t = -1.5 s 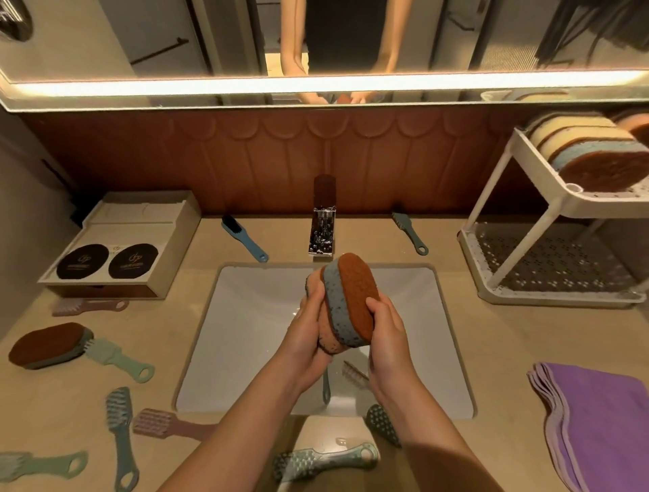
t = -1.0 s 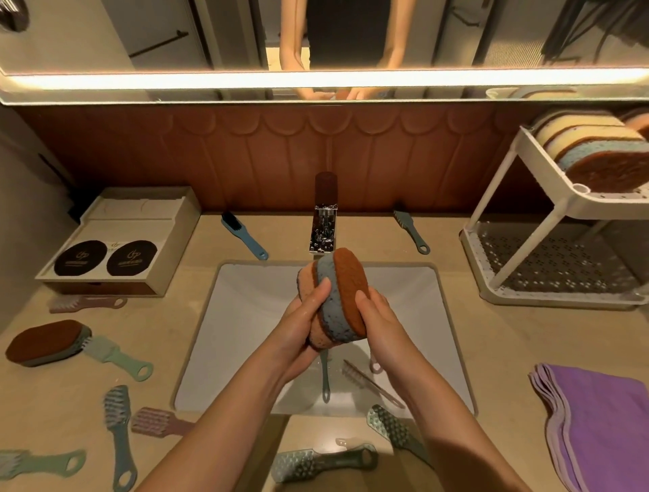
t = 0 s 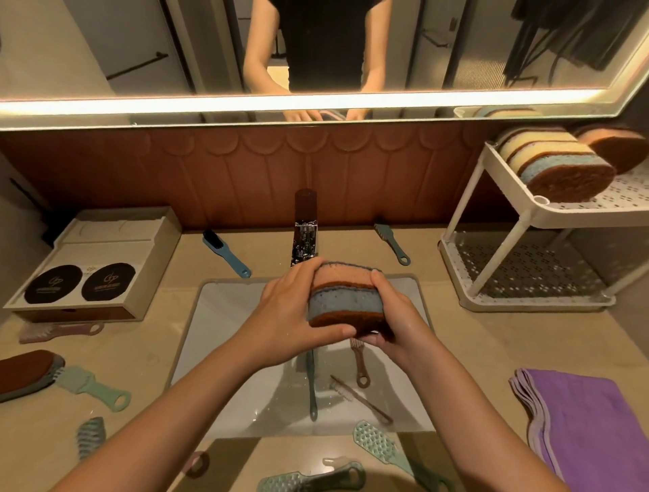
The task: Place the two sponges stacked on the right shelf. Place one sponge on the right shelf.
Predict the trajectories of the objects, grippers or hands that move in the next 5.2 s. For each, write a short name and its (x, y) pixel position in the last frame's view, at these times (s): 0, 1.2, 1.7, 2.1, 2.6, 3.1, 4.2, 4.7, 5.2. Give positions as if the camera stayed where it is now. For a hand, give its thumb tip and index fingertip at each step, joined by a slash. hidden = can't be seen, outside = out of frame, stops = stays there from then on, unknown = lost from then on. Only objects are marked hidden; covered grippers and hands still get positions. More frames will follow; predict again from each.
stacked orange and blue sponges: (346, 297) (615, 100) outside outside (635, 163) (636, 167) outside stops
left hand: (361, 331)/(335, 256) (602, 139)/(569, 74) (599, 168)/(586, 125) (589, 165)/(578, 129) (590, 166)/(579, 130) (586, 169)/(577, 134) (329, 284)/(326, 261) (139, 372)/(140, 357) (15, 406)/outside
right hand: (369, 270)/(351, 278) (596, 90)/(574, 107) outside outside outside (647, 132)/(647, 159) (359, 254)/(355, 246) (179, 346)/(185, 339) (83, 370)/(95, 363)

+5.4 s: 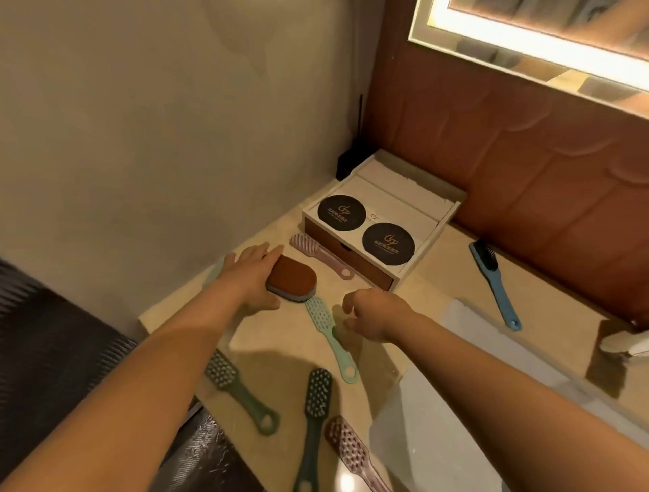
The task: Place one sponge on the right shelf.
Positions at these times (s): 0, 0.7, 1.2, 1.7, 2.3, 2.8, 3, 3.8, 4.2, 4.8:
blue and brown sponge: (289, 278) (305, 269) (472, 376) (611, 462) outside outside outside hidden hidden hidden
left hand: (280, 303)/(281, 242) (316, 293)/(294, 253) (454, 401)/(482, 338) outside/(646, 436) outside outside outside unknown
right hand: (341, 316)/(343, 308) (350, 320)/(352, 300) (512, 336)/(473, 372) outside/(611, 439) outside outside outside unknown

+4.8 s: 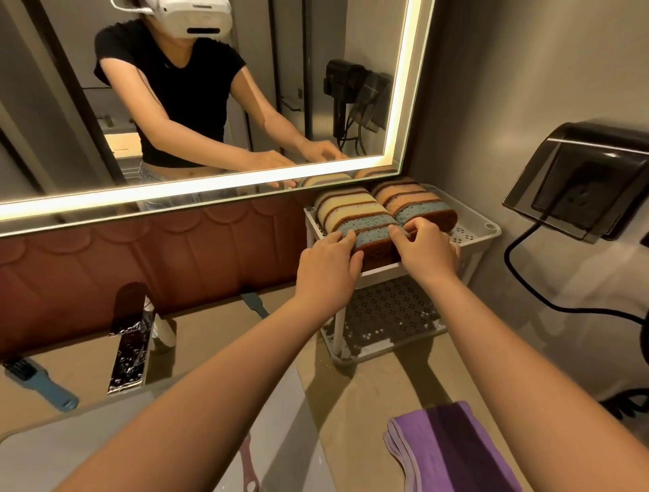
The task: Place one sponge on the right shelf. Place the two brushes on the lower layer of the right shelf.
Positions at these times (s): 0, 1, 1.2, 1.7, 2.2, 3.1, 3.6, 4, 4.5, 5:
light green brush: outside outside outside outside outside outside (337, 399) (385, 346) (376, 339) (379, 344)
light green brush: outside outside outside outside outside (149, 481) (237, 428) (272, 390) (284, 397) (296, 395)
left hand: (360, 245)/(354, 226) outside outside outside outside (125, 485)/(151, 466) (233, 394)/(240, 401) (272, 366)/(280, 372) (283, 374)/(288, 379) (295, 372)/(300, 377)
right hand: (394, 222)/(402, 229) outside outside outside outside outside (310, 395)/(309, 378) (366, 339)/(364, 330) (358, 339)/(350, 330) (357, 342)/(354, 351)

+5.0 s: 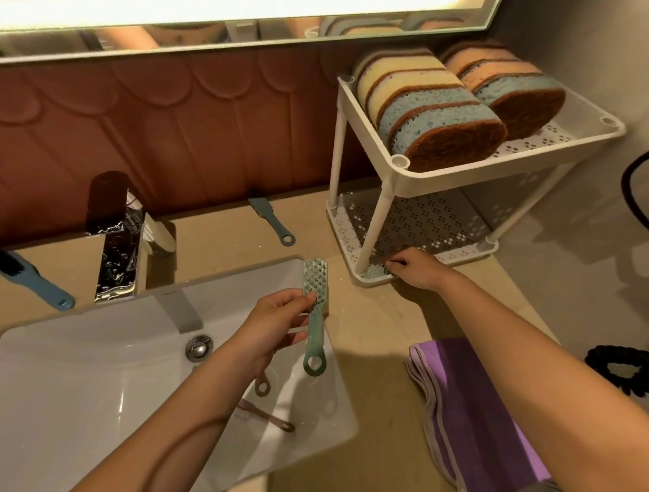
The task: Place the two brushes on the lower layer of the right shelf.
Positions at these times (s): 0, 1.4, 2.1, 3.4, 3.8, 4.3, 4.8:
light green brush: (315, 317) (393, 293) (403, 243) (400, 257) stops
teal brush: (195, 420) (195, 420) (195, 420) (195, 420) (195, 420) (195, 420) (196, 406)
left hand: (316, 292)/(321, 299) (372, 277)/(367, 282) (380, 238)/(379, 228) (325, 308)/(329, 307) (201, 402)/(208, 398) (191, 439)/(184, 437) (201, 413)/(190, 410)
right hand: (384, 263)/(379, 271) (378, 292)/(377, 264) (390, 242)/(384, 232) (364, 298)/(358, 289) (275, 385)/(270, 375) (246, 410)/(249, 401) (250, 398)/(250, 401)

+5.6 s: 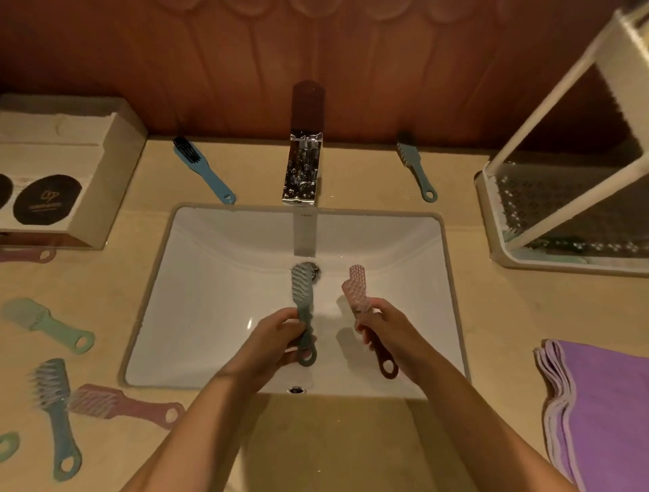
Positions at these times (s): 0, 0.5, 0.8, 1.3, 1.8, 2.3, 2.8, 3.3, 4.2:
teal brush: (304, 312) (354, 302) (398, 285) (458, 245) (453, 235) (454, 242) (498, 272) (553, 284) (531, 216)
dusty pink brush: (370, 329) (430, 327) (505, 310) (589, 252) (544, 219) (533, 226) (540, 226) stops
left hand: (302, 324)/(317, 321) (349, 320)/(371, 308) (388, 302)/(415, 297) (477, 217)/(485, 242) (466, 209)/(476, 232) (469, 218)/(476, 241) (517, 267)/(518, 285) (554, 271)/(550, 277) (579, 219)/(576, 208)
right hand: (357, 314)/(352, 309) (430, 300)/(413, 298) (505, 291)/(492, 275) (587, 243)/(584, 238) (539, 211)/(536, 208) (531, 216)/(522, 211) (559, 267)/(547, 255) (594, 262)/(602, 243) (539, 191)/(542, 175)

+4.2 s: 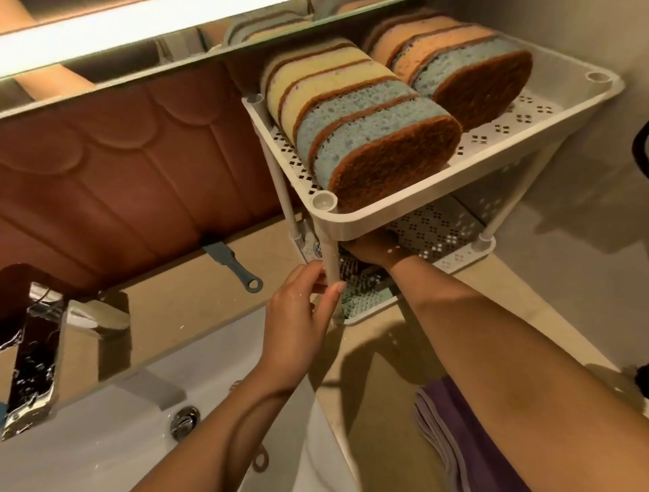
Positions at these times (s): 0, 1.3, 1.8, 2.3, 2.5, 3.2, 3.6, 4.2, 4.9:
dusty pink brush: (253, 436) (253, 436) (253, 436) (253, 436) (253, 436) (253, 436) (248, 428) outside outside
teal brush with white bristles: (233, 266) (233, 266) (233, 266) (233, 266) (233, 266) (228, 263) (233, 276) (237, 428) outside
left hand: (344, 279)/(342, 265) (317, 328)/(315, 313) outside outside (163, 490)/outside (239, 421)/(227, 438) (244, 423)/(234, 429) (201, 487)/outside outside
right hand: (339, 237)/(338, 218) (360, 310)/(350, 307) (242, 489)/(239, 466) (232, 442)/(238, 435) (225, 379)/(235, 375) (235, 282)/(252, 265) (248, 283)/(254, 286) (252, 452)/(234, 459) outside

